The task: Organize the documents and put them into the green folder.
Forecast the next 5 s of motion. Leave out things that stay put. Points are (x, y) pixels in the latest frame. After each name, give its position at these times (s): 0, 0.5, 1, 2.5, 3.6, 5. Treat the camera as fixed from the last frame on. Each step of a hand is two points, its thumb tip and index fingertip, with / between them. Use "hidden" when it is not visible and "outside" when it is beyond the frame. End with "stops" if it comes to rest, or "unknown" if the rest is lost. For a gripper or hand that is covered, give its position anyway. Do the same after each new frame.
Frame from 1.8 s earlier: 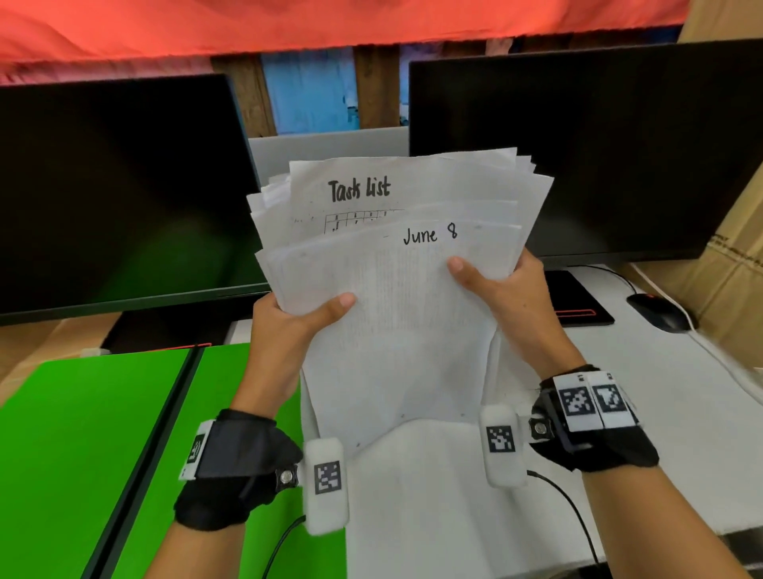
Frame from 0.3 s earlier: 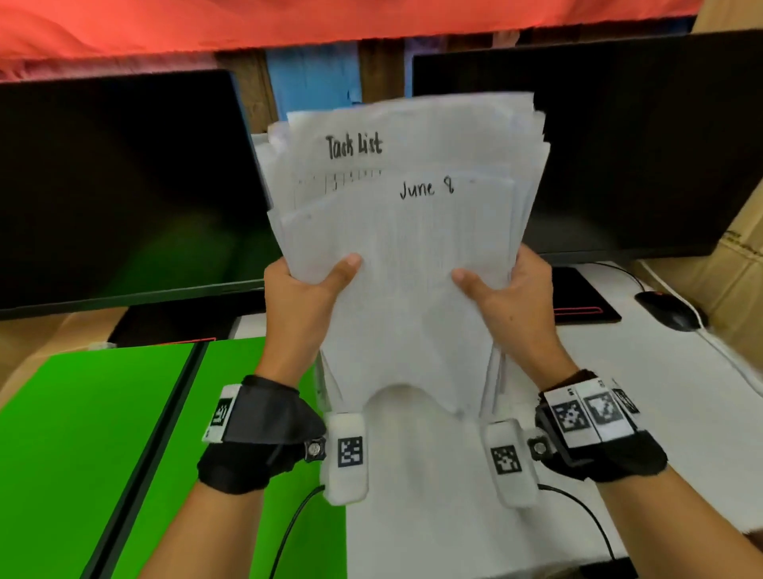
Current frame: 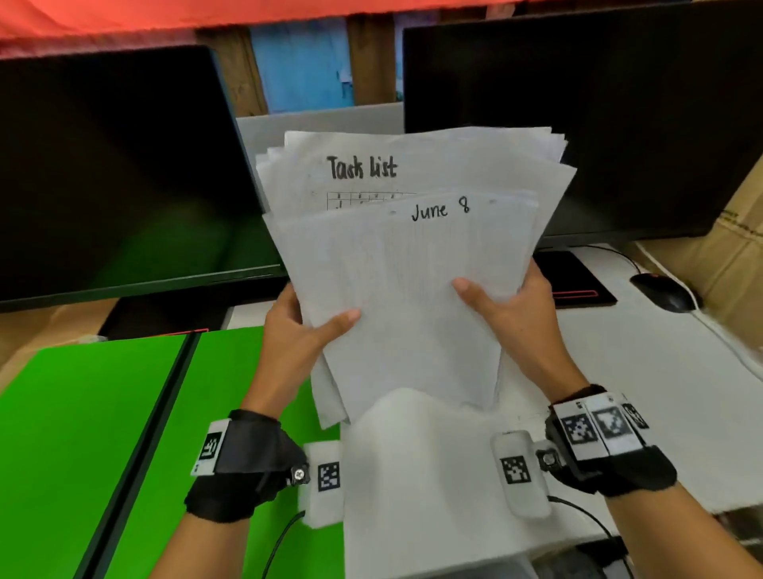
stack of white paper documents: (411, 272) (406, 258) (413, 253) (393, 253) (390, 256) (405, 236)
left hand: (354, 311)/(333, 278) (356, 332)/(346, 306) (363, 301)/(351, 277) (356, 222)/(216, 116) (308, 287)/(303, 274) (355, 286)/(335, 257)
right hand: (458, 279)/(483, 248) (468, 272)/(483, 248) (479, 246)/(487, 232) (458, 259)/(466, 249) (442, 287)/(445, 256) (467, 273)/(497, 233)

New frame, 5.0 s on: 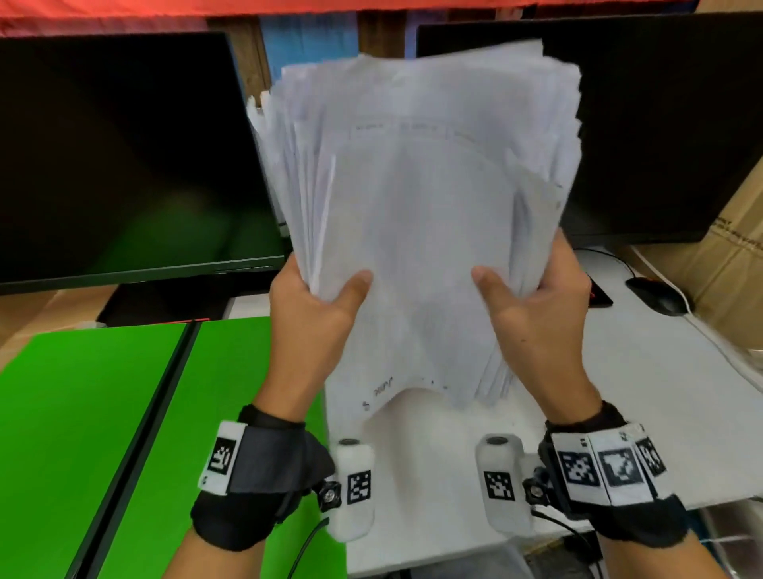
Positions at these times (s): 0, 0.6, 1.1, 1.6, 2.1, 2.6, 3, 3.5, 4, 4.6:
stack of white paper documents: (417, 227) (412, 250) (405, 283) (413, 276) (400, 296) (406, 284) (405, 258) (405, 264) stops
left hand: (365, 275)/(347, 246) (372, 299)/(337, 265) (336, 280)/(332, 264) (364, 300)/(317, 255) (368, 281)/(354, 255) (346, 274)/(339, 256) (331, 255)/(321, 239) (360, 283)/(331, 252) (353, 294)/(341, 274) (356, 315)/(336, 288)
right hand: (476, 265)/(507, 227) (461, 280)/(484, 252) (491, 280)/(506, 265) (473, 278)/(521, 244) (363, 187)/(334, 106) (366, 209)/(366, 108) (456, 294)/(469, 226) (452, 291)/(471, 261) (453, 287)/(468, 272) (447, 293)/(460, 283)

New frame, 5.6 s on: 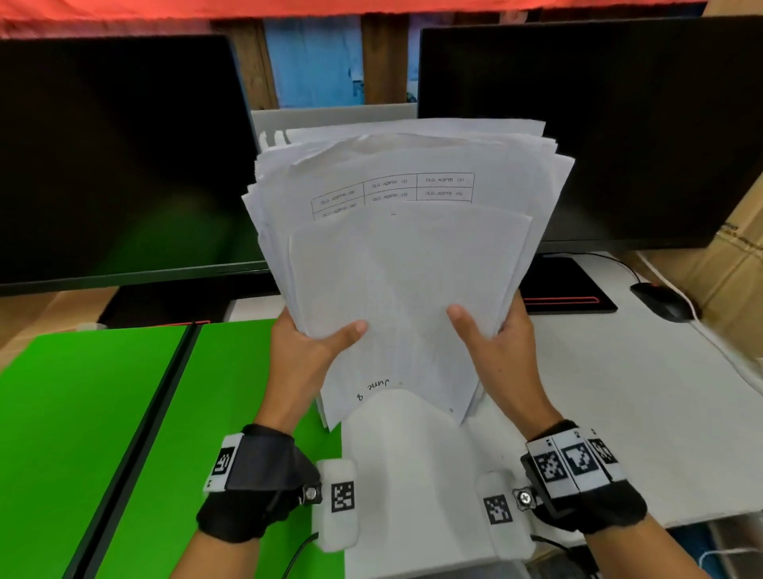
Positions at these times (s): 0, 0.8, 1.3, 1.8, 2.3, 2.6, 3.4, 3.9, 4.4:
stack of white paper documents: (403, 263) (408, 261) (399, 284) (407, 297) (415, 269) (426, 226) (281, 230) (152, 332) (348, 411)
green folder: (137, 448) (137, 448) (137, 448) (137, 448) (137, 448) (137, 448) (137, 448) outside (220, 488)
left hand: (363, 328)/(337, 297) (366, 302)/(338, 263) (369, 323)/(349, 293) (355, 316)/(347, 295) (357, 298)/(347, 274) (377, 298)/(358, 266) (220, 299)/(211, 258) (80, 403)/(91, 360) (305, 440)/(299, 400)
right hand: (451, 310)/(477, 279) (464, 289)/(490, 250) (433, 208)/(464, 109) (339, 176)/(337, 108) (459, 300)/(471, 252) (466, 275)/(485, 249) (358, 284)/(372, 231) (328, 509)/(303, 440) (490, 476)/(446, 406)

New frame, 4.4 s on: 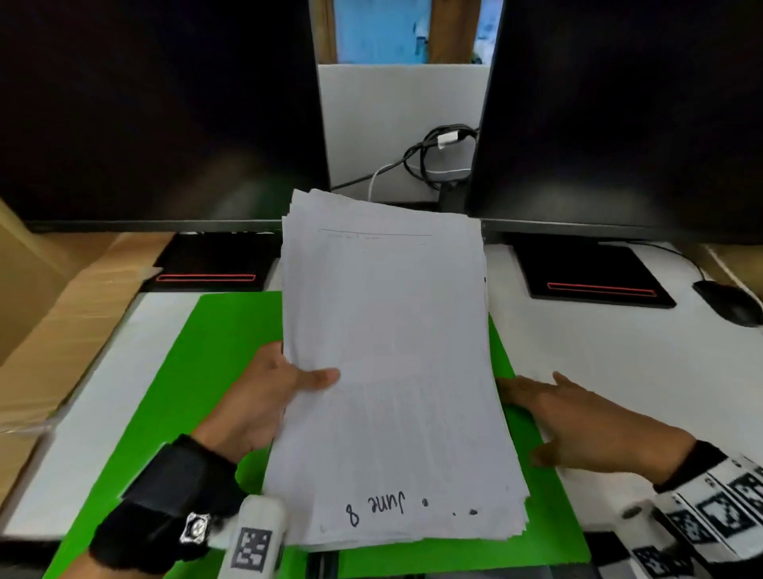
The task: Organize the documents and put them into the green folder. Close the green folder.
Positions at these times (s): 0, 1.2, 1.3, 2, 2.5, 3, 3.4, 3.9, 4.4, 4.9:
stack of white paper documents: (391, 370) (442, 406) (438, 405) (429, 396) (444, 419) (479, 551) hidden hidden hidden hidden
green folder: (268, 424) (328, 428) (328, 428) (321, 412) (359, 414) (445, 417) (461, 422) (457, 423) (448, 421) (435, 403)
left hand: (350, 391)/(343, 355) (362, 437)/(305, 381) (277, 456)/(219, 413) (148, 502)/(152, 447) unknown
right hand: (524, 452)/(484, 380) (503, 405)/(525, 359) (504, 409)/(526, 363) (492, 403)/(508, 355) (515, 439)/(533, 387) (501, 450)/(520, 405) (544, 515)/(542, 392) (538, 575)/(521, 463) (492, 326)/(500, 323) (487, 323)/(505, 300)

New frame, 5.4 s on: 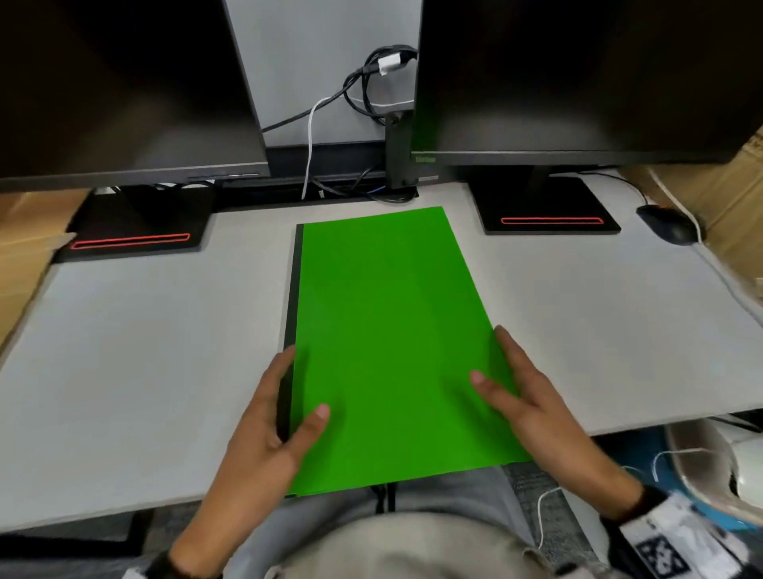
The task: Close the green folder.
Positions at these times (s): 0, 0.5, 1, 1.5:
green folder: (391, 344) (382, 340) (374, 326) (366, 316)
left hand: (328, 405)/(295, 348) (317, 429)/(303, 350) (312, 401)/(321, 346) (320, 398)/(324, 347)
right hand: (479, 362)/(497, 316) (457, 381)/(466, 321) (431, 374)/(431, 321) (432, 372)/(429, 325)

